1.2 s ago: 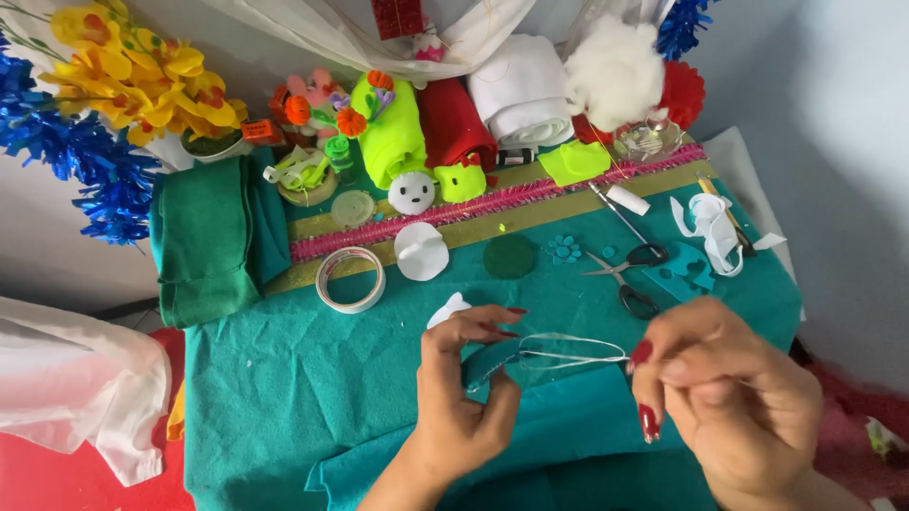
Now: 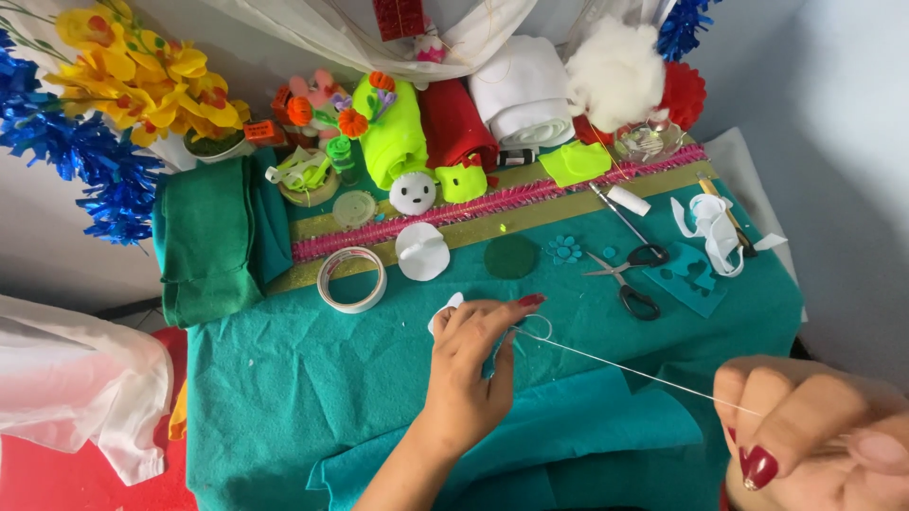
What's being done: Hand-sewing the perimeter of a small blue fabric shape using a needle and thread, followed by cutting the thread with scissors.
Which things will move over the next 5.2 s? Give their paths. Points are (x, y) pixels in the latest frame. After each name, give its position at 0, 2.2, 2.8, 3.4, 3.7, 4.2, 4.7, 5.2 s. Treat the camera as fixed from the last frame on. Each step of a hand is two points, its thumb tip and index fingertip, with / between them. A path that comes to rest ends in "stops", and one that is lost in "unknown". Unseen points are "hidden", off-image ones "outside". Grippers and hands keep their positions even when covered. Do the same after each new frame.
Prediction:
small teal-blue felt shape: (494, 352) (497, 355) (505, 382) (513, 388) (522, 387) (534, 387) (525, 378) (529, 375)
sewing needle with white thread: (810, 437) hidden (554, 372) (556, 370) (556, 371) (566, 373) (556, 364) (620, 298)
left hand: (505, 330)/(533, 310) (522, 350)/(512, 334) (541, 367)/(527, 359) (549, 375)/(526, 370) (546, 378)/(513, 374) (543, 385)/(530, 365) (533, 373)/(538, 336) (528, 375)/(528, 343)
right hand: outside/(847, 450) (611, 438)/(578, 407) (574, 395)/(558, 379) (574, 400)/(559, 388) (572, 397)/(556, 392) (572, 393)/(562, 407) (560, 382)/(566, 405) (637, 323)/(607, 326)

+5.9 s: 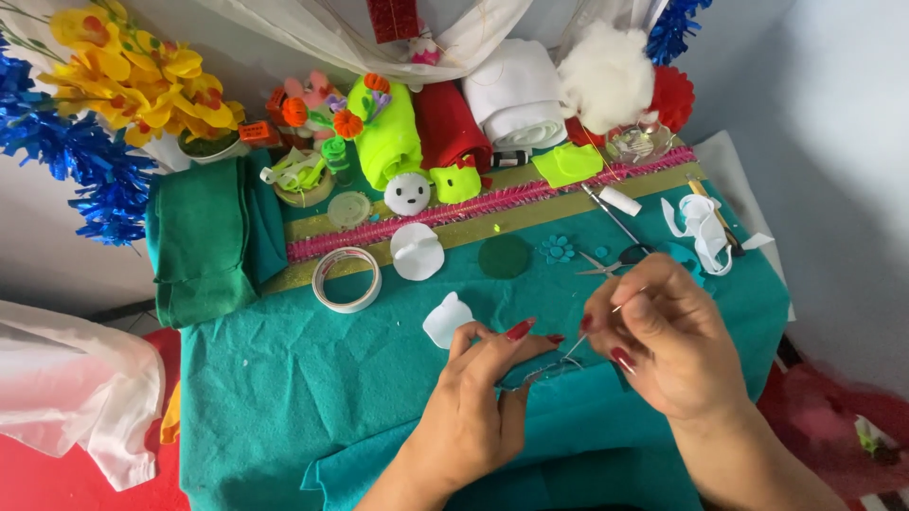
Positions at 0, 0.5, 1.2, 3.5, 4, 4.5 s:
small teal-blue felt shape: (531, 372) (523, 366) (525, 370) (509, 348) (506, 350) (488, 361)
sewing needle with white thread: (619, 308) (841, 254) (759, 254) hidden hidden hidden
left hand: (518, 373)/(526, 340) (529, 374)/(512, 337) (535, 381)/(521, 340) (519, 355)/(510, 312) (515, 355)/(498, 314) (512, 345)/(505, 321)
right hand: (630, 306)/(622, 309) (829, 273)/(834, 265) (788, 272)/(779, 278) unknown

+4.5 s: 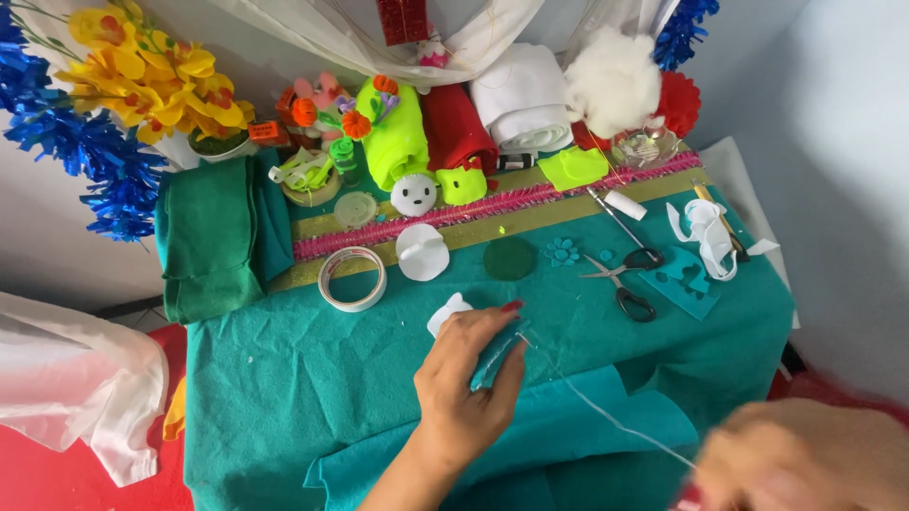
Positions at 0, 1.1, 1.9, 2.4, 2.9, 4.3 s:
small teal-blue felt shape: (496, 356) (522, 395) (526, 388) (518, 378) (514, 377) (489, 337)
sewing needle with white thread: hidden (553, 368) (545, 356) (608, 343) (564, 352) (681, 303)
left hand: (520, 341)/(513, 317) (545, 364)/(549, 342) (500, 361)/(537, 333) (533, 359)/(535, 333) (525, 356)/(533, 330) (516, 336)/(515, 309)
right hand: (709, 486)/(675, 415) (568, 377)/(563, 370) (559, 357)/(547, 351) (626, 346)/(622, 339) (581, 362)/(571, 351) (660, 313)/(626, 292)

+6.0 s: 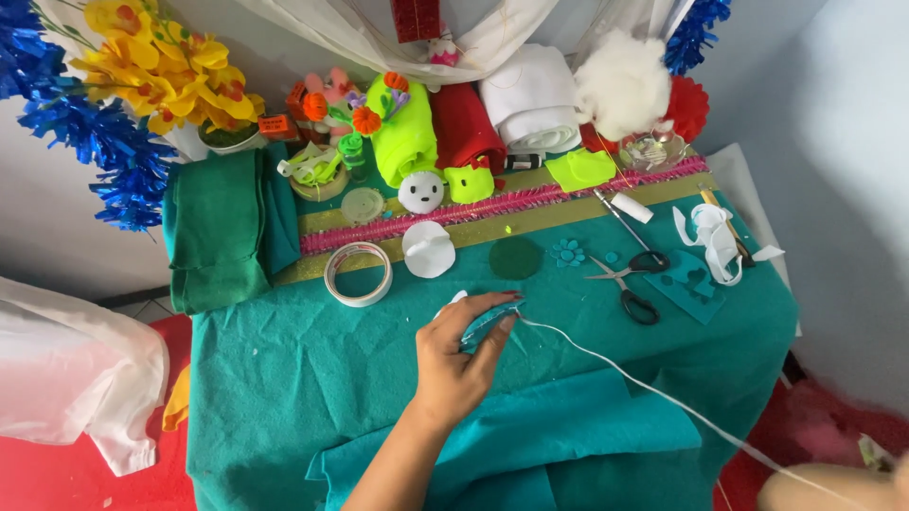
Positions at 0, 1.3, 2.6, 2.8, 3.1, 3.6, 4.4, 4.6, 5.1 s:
small teal-blue felt shape: (487, 324) (523, 397) (538, 394) (537, 393) (536, 390) (530, 390) stops
sewing needle with white thread: hidden (562, 376) (556, 358) (571, 354) (683, 325) (583, 366) stops
left hand: (512, 320)/(516, 302) (553, 371)/(549, 350) (566, 384)/(552, 359) (569, 386)/(554, 365) (569, 392)/(553, 367) (567, 391)/(553, 368) stops
right hand: (825, 444)/(812, 481) (579, 392)/(568, 395) (582, 366)/(559, 349) (582, 363)/(569, 363) (665, 342)/(651, 337) (606, 367)/(590, 360) (598, 373)/(582, 363) stops

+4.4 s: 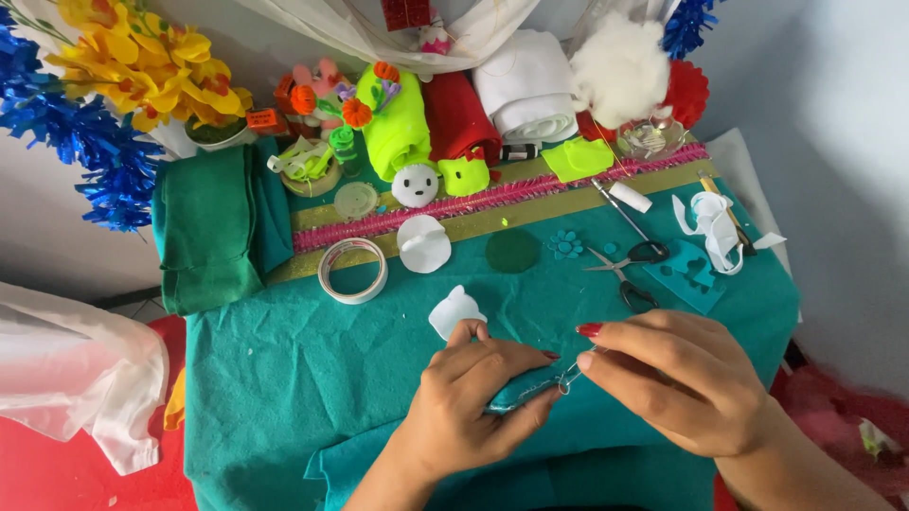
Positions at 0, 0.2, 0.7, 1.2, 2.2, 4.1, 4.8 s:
small teal-blue felt shape: (523, 387) (522, 387) (522, 388) (517, 385) (493, 361) (485, 340) (519, 380)
sewing needle with white thread: (575, 366) (571, 366) (575, 365) (574, 390) (650, 395) (790, 415) (566, 376)
left hand: (558, 389)/(545, 365) (557, 389)/(542, 365) (556, 390)/(545, 368) (550, 389)/(540, 361) (533, 361)/(523, 338) (523, 335)/(518, 320) (551, 374)/(550, 361)
right hand: (596, 369)/(579, 360) (587, 376)/(573, 366) (592, 373)/(579, 366) (583, 392)/(574, 380) (625, 404)/(594, 359) (766, 411)/(704, 383) (583, 390)/(583, 412)

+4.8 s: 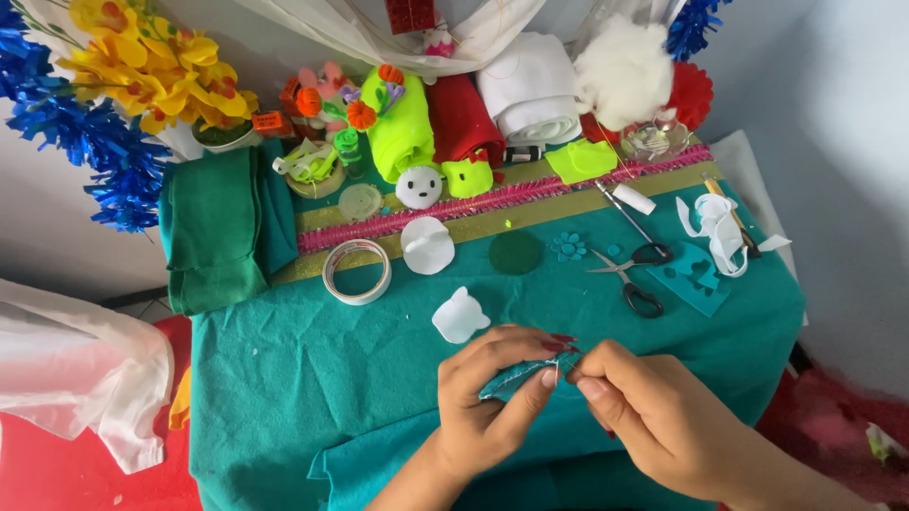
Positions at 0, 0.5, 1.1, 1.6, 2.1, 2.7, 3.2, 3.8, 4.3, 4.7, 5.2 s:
small teal-blue felt shape: (521, 376) (518, 375) (525, 377) (524, 388) (516, 387) (524, 372) (519, 362) (514, 366) (513, 369) (508, 365) (506, 357)
sewing needle with white thread: (568, 373) (568, 374) (565, 368) (562, 368) (557, 364) (554, 345) (589, 325) (600, 321) (562, 343) (558, 342) (883, 316)
left hand: (554, 370)/(552, 357) (553, 363)/(551, 352) (560, 369)/(557, 356) (559, 370)/(557, 361) (551, 365)/(553, 357) (559, 370)/(541, 355) (549, 370)/(515, 349) (530, 370)/(507, 348) (529, 375)/(504, 348) (522, 371)/(497, 350) (523, 359)/(498, 341)
right hand: (586, 387)/(586, 409) (586, 386)/(587, 409) (587, 384)/(588, 407) (576, 379)/(578, 389) (565, 375)/(560, 379) (584, 354)/(568, 338) (602, 321)/(588, 321) (640, 312)/(615, 316) (601, 336)/(570, 334) (583, 343)/(565, 338) (875, 333)/(836, 324)

